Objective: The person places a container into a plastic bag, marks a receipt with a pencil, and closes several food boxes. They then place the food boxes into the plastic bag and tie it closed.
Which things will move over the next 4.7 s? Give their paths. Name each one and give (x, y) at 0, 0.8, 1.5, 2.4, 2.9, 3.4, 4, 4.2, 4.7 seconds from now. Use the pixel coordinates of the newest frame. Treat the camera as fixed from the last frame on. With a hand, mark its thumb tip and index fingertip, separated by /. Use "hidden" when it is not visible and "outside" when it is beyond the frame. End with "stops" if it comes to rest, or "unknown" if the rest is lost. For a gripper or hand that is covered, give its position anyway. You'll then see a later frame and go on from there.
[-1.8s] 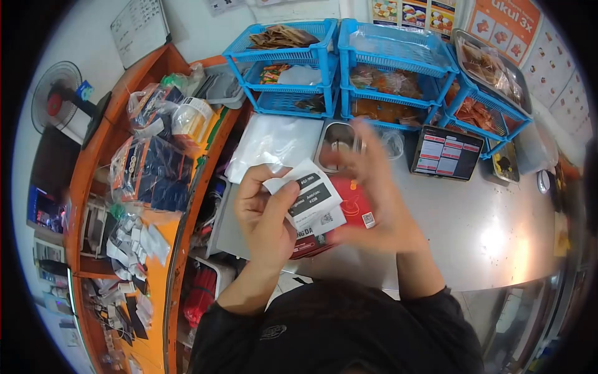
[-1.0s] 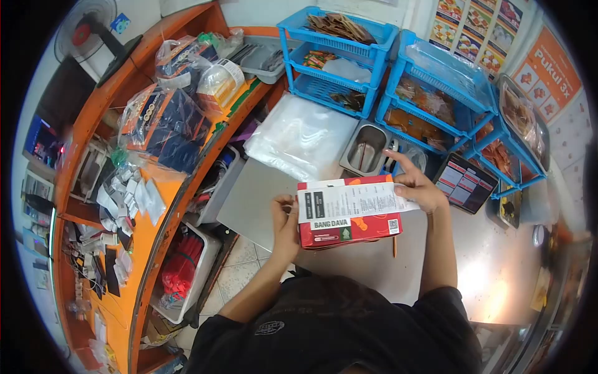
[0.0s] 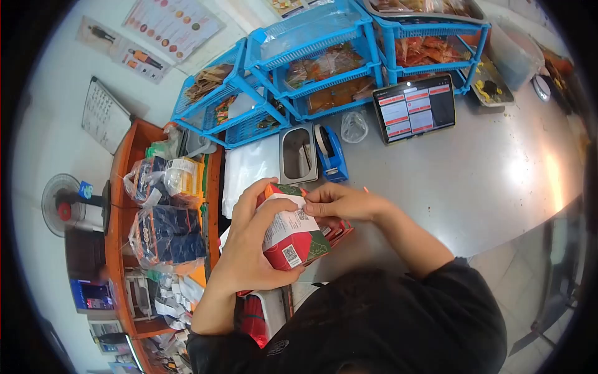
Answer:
white printed receipt: (288, 215) (284, 226) (323, 196) stops
red Bang Dava food boxes: (285, 227) (294, 231) (325, 206) stops
clear plastic carrier bag: (250, 168) (250, 168) (250, 168) (250, 176) (246, 185) (214, 220) (235, 234) (243, 240) (255, 245)
orange pencil: (366, 191) (366, 191) (316, 256) hidden hidden hidden (444, 167) stops
left hand: (299, 265)/(296, 210) (268, 238)/(289, 225) (249, 194)/(247, 190) (232, 162)/(233, 159) (229, 157)/(231, 151) (153, 201)/(162, 195) (190, 226)/(196, 221) (205, 229)/(207, 224) (239, 248)/(233, 242)
right hand: (301, 217)/(309, 227) (343, 207)/(335, 206) (309, 255)/(314, 254) (264, 190)/(267, 189) (209, 159)/(213, 161) (220, 197)/(233, 172) (248, 237)/(253, 238) (242, 245)/(253, 253) (248, 249)/(259, 262)

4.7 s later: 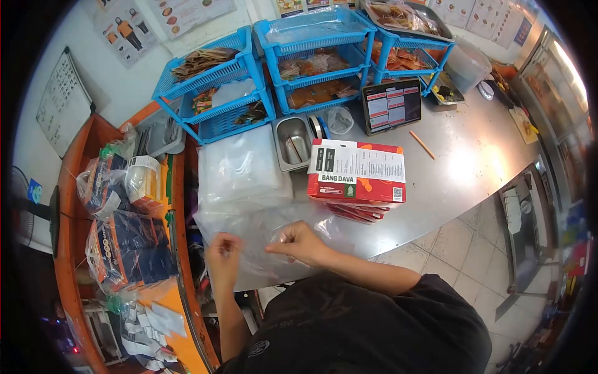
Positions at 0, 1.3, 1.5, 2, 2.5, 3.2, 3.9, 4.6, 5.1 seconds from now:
white printed receipt: (359, 163) (359, 163) (359, 163) (359, 163) (359, 163) (359, 163) (359, 163) (359, 162) (349, 177)
red Bang Dava food boxes: (356, 173) (356, 173) (356, 173) (356, 173) (356, 173) (356, 173) (356, 173) (359, 172) (341, 190)
clear plastic carrier bag: (262, 238) (331, 279) (306, 276) (232, 232) (251, 246) (268, 250) (266, 237) (273, 244) (273, 244)
left hand: (244, 244)/(234, 239) (176, 318)/(190, 306) (175, 300)/(186, 286) (226, 238)/(222, 234) (207, 258)/(194, 246) (240, 283)/(244, 257) (267, 254)/(253, 211) (297, 145)/(320, 145) (258, 147)/(308, 150)
right hand: (268, 236)/(282, 251) (427, 243)/(409, 249) (404, 201)/(371, 210) (244, 249)/(246, 237) (313, 243)/(309, 223) (312, 266)/(311, 252) (279, 231)/(272, 205) (436, 164)/(417, 161) (428, 191)/(384, 183)

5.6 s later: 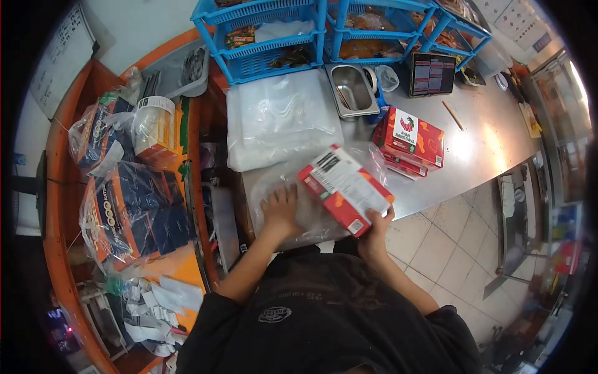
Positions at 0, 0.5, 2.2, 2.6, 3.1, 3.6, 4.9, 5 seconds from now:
red Bang Dava food boxes: (346, 190) (354, 184) hidden (352, 179) stops
red Bang Dava food boxes: (409, 142) (409, 142) (331, 195) (315, 200) (302, 198) stops
clear plastic carrier bag: (308, 196) (313, 194) (385, 175) (314, 191) (310, 207) (321, 194) stops
thin clear plastic glove: hidden hidden hidden hidden hidden (282, 7) (268, 26) (264, 29)
left hand: (301, 230)/(292, 186) (302, 233)/(290, 181) (289, 205)/(283, 178) (264, 203)/(264, 177) (257, 207)/(255, 213) (273, 119)/(273, 125) (262, 33)/(263, 43) (269, 42)/(267, 46)
right hand: (371, 208)/(379, 198) (391, 200)/(387, 198) (405, 225)/(371, 199) (322, 222)/(346, 219) (333, 229)/(336, 207) (403, 97)/(401, 93) (284, 34)/(285, 36) (278, 26)/(278, 33)

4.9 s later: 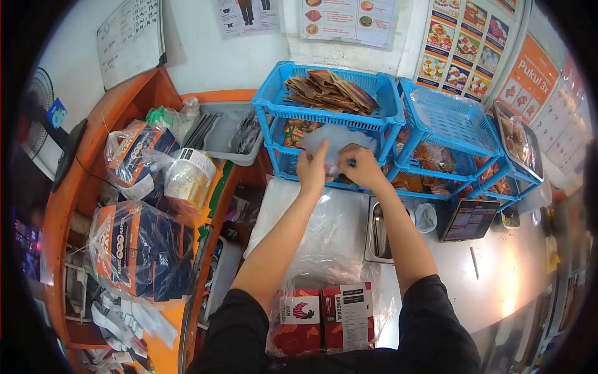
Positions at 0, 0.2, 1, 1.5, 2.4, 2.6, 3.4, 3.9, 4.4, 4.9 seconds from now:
white printed receipt: (354, 316) (354, 316) (354, 316) (354, 316) (354, 316) (354, 316) (354, 316) (357, 328) (360, 339) (356, 330)
red Bang Dava food boxes: (348, 317) (348, 317) (348, 317) (348, 317) (348, 317) (348, 317) (348, 317) (348, 317) (358, 332) (476, 336)
red Bang Dava food boxes: (297, 323) (297, 323) (297, 323) (297, 323) (297, 323) (297, 323) (297, 323) (297, 323) (308, 342) outside
clear plastic carrier bag: (322, 309) (322, 309) (322, 309) (312, 315) outside outside (328, 335) (313, 311) (335, 310) (441, 350)
thin clear plastic glove: (329, 145) (325, 143) (304, 256) (295, 266) hidden hidden hidden hidden hidden hidden
left hand: (321, 145)/(320, 152) (325, 154)/(322, 156) (301, 247)/(302, 240) (264, 294)/(260, 265) (187, 356)/(198, 353) outside/(203, 372) (313, 338)/(337, 307) (305, 335)/(314, 333) (357, 325)/(349, 324) outside/(456, 364)
right hand: (343, 156)/(343, 157) (340, 143)/(338, 148) (301, 276)/(312, 271) (305, 283)/(316, 276) outside/(455, 373) outside outside (296, 251)/(302, 252) (386, 352)/(381, 337) outside/(418, 347)

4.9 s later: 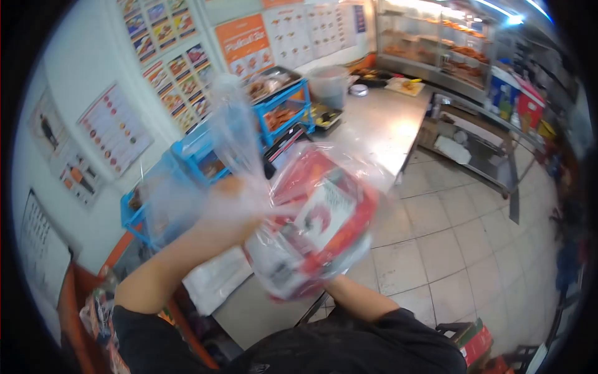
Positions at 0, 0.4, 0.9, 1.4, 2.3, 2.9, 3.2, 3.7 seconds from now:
white printed receipt: (267, 273) (259, 271) (287, 272) stops
red Bang Dava food boxes: (306, 182) (264, 268) (286, 274) stops
red Bang Dava food boxes: (327, 224) (233, 287) (248, 300) stops
clear plastic carrier bag: (299, 215) (237, 274) (264, 286) (268, 288) (259, 290) stops
thin cable tie: hidden hidden hidden hidden (244, 217) (235, 207) (251, 253) (275, 257)
left hand: (267, 201)/(262, 203) (232, 273)/(228, 275) (272, 281)/(266, 282) (271, 291)/(263, 286) (264, 292)/(260, 287) (267, 290)/(263, 288) (258, 285)/(252, 282) (266, 292)/(258, 282)
right hand: (308, 240)/(285, 232) (294, 240)/(292, 254) (237, 226)/(238, 225) (248, 231)/(249, 231) (247, 217)/(250, 213) (242, 210)/(245, 211) (253, 243)/(251, 245) (271, 268)/(266, 263)

